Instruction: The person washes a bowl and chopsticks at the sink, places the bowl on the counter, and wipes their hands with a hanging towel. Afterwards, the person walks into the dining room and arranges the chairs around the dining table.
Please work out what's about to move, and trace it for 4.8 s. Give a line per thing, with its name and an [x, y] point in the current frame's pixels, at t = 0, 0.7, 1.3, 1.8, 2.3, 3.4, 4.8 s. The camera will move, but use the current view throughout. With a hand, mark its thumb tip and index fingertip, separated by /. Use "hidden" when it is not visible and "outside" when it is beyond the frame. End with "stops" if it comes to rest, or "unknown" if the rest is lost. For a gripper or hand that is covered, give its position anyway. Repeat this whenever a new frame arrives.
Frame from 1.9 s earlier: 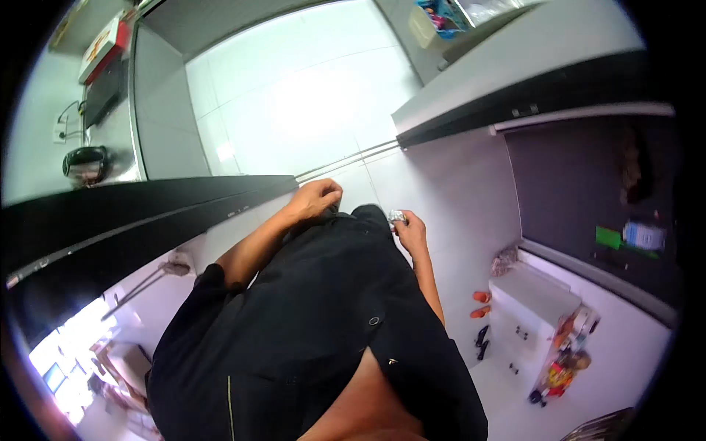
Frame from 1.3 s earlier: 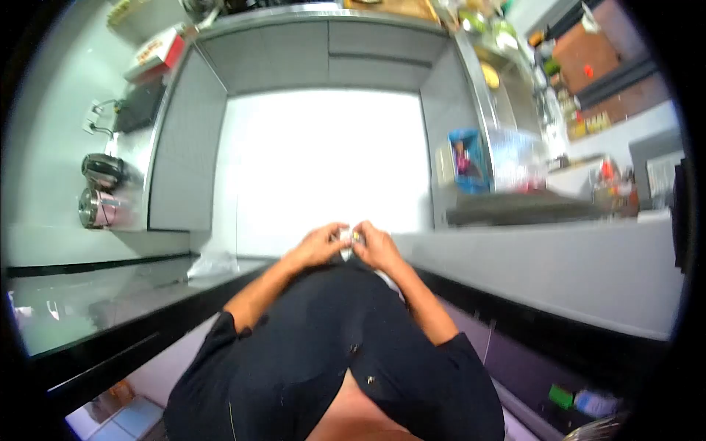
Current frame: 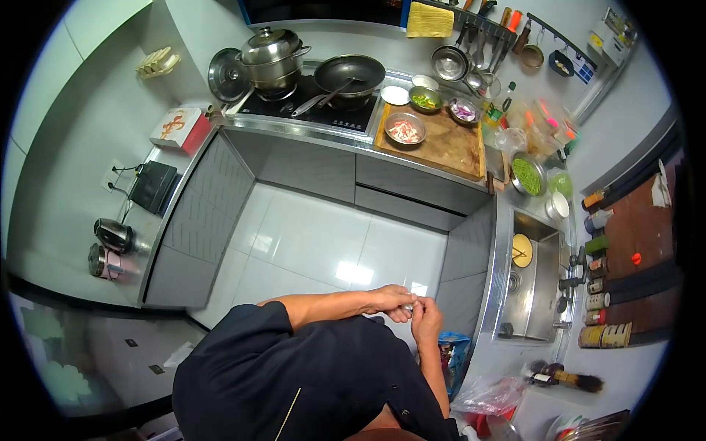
small crumpled wrapper: [409, 306] [463, 257] [468, 292] [479, 311] [484, 285] hidden hidden
gray cabinet door: [469, 243] [469, 243] [469, 243] [464, 252] [463, 256] [452, 239] [473, 235]
left hand: [416, 296]/[411, 305] [463, 249]/[457, 257] [486, 242]/[482, 256] [493, 232]/[499, 247] [486, 233]/[483, 238] [469, 225]/[468, 230] [475, 229]/[473, 234]
right hand: [419, 302]/[419, 299] [461, 255]/[465, 253] [472, 295]/[470, 298] [483, 314]/[480, 317] [488, 287]/[488, 290] [471, 235]/[467, 235] [467, 239]/[468, 238]

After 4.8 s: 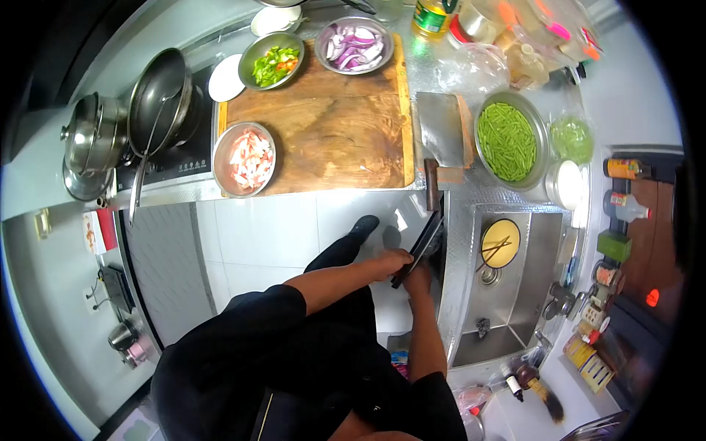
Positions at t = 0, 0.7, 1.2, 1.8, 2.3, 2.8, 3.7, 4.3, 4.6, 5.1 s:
gray cabinet door: [419, 245] [444, 256] [426, 238] stops
left hand: [413, 258]/[412, 260] [448, 276]/[454, 272] [401, 250]/[405, 250] [355, 171]/[355, 165] [349, 162]/[352, 155] [209, 166]/[216, 163] [191, 160]/[200, 174] [392, 297]/[378, 307] [387, 332]/[387, 334] [408, 342]/[398, 347]
right hand: [404, 269]/[409, 259] [405, 339]/[413, 330] [396, 340]/[399, 335] [400, 310]/[402, 303] [405, 321]/[409, 317] [408, 307]/[410, 303] [411, 315]/[415, 312] [405, 356]/[411, 350] [386, 383]/[389, 380] [374, 394]/[378, 392]

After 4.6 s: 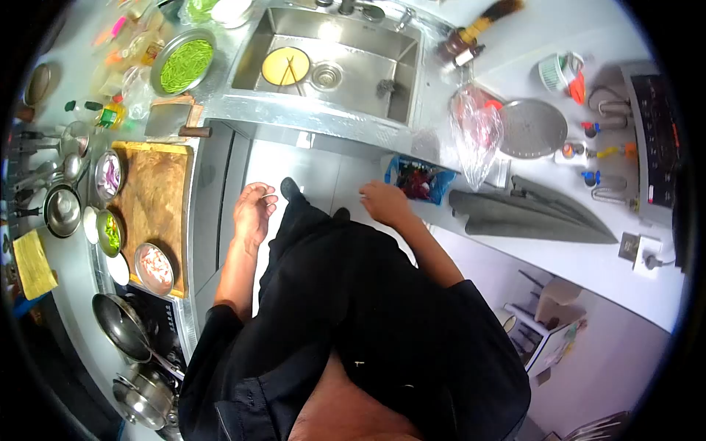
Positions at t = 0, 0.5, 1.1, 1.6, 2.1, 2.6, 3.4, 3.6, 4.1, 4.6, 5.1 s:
yellow bowl: [286, 66] [286, 66] [286, 66] [286, 66] [280, 68] [277, 68] [309, 67] [311, 68] [311, 61] stops
pair of brown chopsticks: [290, 73] [290, 73] [295, 79] [280, 77] [263, 72] [263, 78] [282, 73] [285, 73] [296, 64] [319, 75] [313, 59]
gray faucet lever: outside outside outside outside [374, 0] [379, 9] [378, 9] [378, 8] [379, 9] outside outside
left hand: [262, 188]/[264, 187] [271, 168]/[276, 179] [299, 59]/[284, 61] [284, 59]/[282, 65] [269, 64]/[260, 63] [271, 74]/[255, 67] [290, 65]/[282, 65] [292, 66]/[284, 66] [302, 49]/[299, 58] [320, 42]/[323, 42] [302, 29]/[310, 31]
right hand: [366, 200]/[366, 195] [405, 218]/[406, 213] [348, 102]/[349, 101] [358, 19]/[360, 19] outside outside [380, 0]/outside [380, 1]/outside [379, 1]/outside [366, 5]/[376, 13] [326, 47]/[326, 62]

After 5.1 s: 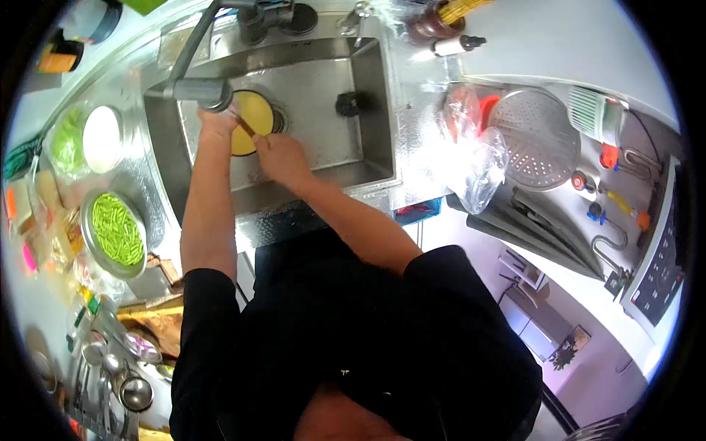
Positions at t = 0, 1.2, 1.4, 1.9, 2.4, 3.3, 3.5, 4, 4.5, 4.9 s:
pair of brown chopsticks: [243, 123] [250, 146] [253, 152] [235, 137] [229, 140] [229, 136] [230, 134] [241, 140] [229, 148] [251, 138]
steel wool scourer: [349, 104] [326, 104] [272, 116] [235, 106] [233, 113] [228, 126] [242, 85] [239, 109] [236, 134] [259, 141]
left hand: [205, 88]/[217, 84] [235, 118]/[243, 113] [250, 126]/[263, 130] [234, 142]/[246, 152] [228, 147]/[236, 159] [226, 158]/[226, 166] [228, 160]/[225, 167] [234, 164]/[227, 172] [229, 157]/[240, 166] [240, 121]/[254, 116]
right hand: [257, 138]/[267, 153] [320, 113]/[333, 101] [271, 107]/[278, 97] [228, 87]/[227, 90] [220, 98]/[224, 106] [227, 116]/[240, 117] [243, 78]/[251, 85] [239, 105]/[243, 115] [220, 138]/[234, 146] [255, 148]/[263, 137]

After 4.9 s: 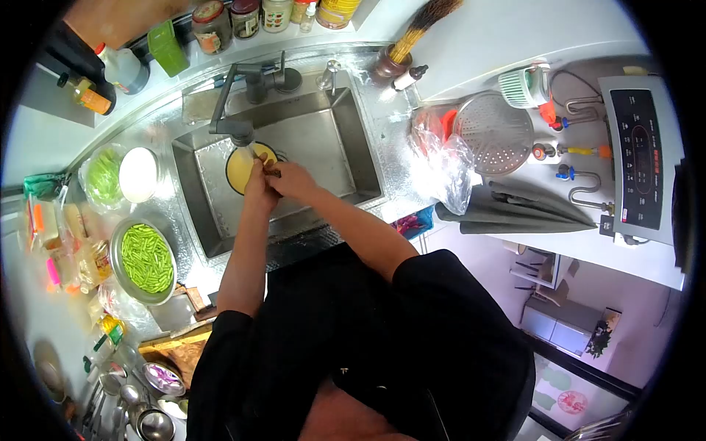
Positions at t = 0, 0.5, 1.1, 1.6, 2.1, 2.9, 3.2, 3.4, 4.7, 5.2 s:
pair of brown chopsticks: [265, 172] [259, 163] [266, 167] [259, 174] [239, 200] [243, 191] [226, 194] [223, 193] [219, 198] [225, 198]
steel wool scourer: [271, 173] [286, 192] [300, 194] [297, 191] [247, 169] [246, 180] [255, 175] [242, 184] [257, 179] [253, 187]
left hand: [255, 160]/[265, 156] [236, 138]/[244, 135] [237, 139]/[242, 139] [240, 151]/[247, 157] [242, 183]/[245, 191] [241, 177]/[236, 175] [225, 177]/[224, 175] [220, 171]/[222, 169] [221, 175]/[221, 173] [222, 170]/[227, 172]
right hand: [269, 177]/[274, 171] [270, 185]/[277, 190] [286, 192]/[295, 186] [284, 184]/[291, 182] [256, 183]/[250, 175] [248, 186]/[243, 176] [262, 187]/[252, 179] [255, 187]/[246, 182] [261, 192]/[253, 184] [263, 193]/[247, 188]

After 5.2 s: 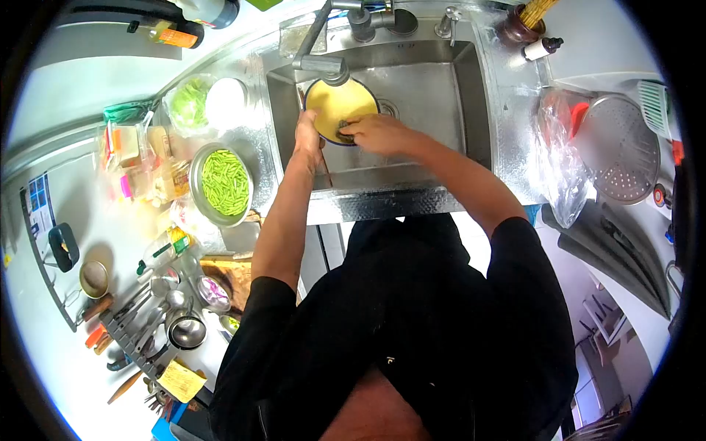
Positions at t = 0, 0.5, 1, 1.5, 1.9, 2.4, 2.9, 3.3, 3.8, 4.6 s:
pair of brown chopsticks: [314, 138] [312, 134] [312, 124] [315, 124] [310, 134] [316, 125] [310, 136] [311, 117] stops
steel wool scourer: [346, 131] [351, 109] [334, 124] hidden hidden hidden hidden hidden hidden hidden
left hand: [314, 108]/[321, 111] [315, 110]/[320, 116] [315, 93]/[316, 95] [314, 82]/[325, 97] [289, 107]/[315, 98] [318, 101]/[328, 104] [301, 114]/[316, 109] [318, 92]/[331, 97] stops
right hand: [357, 140]/[340, 131] [352, 109]/[352, 101] [336, 126]/[340, 118] [357, 99]/[356, 101] [362, 78]/[342, 86] [320, 102]/[316, 95] [358, 86]/[351, 89] [319, 89]/[323, 79] [318, 100]/[315, 94] [324, 94]/[327, 86]

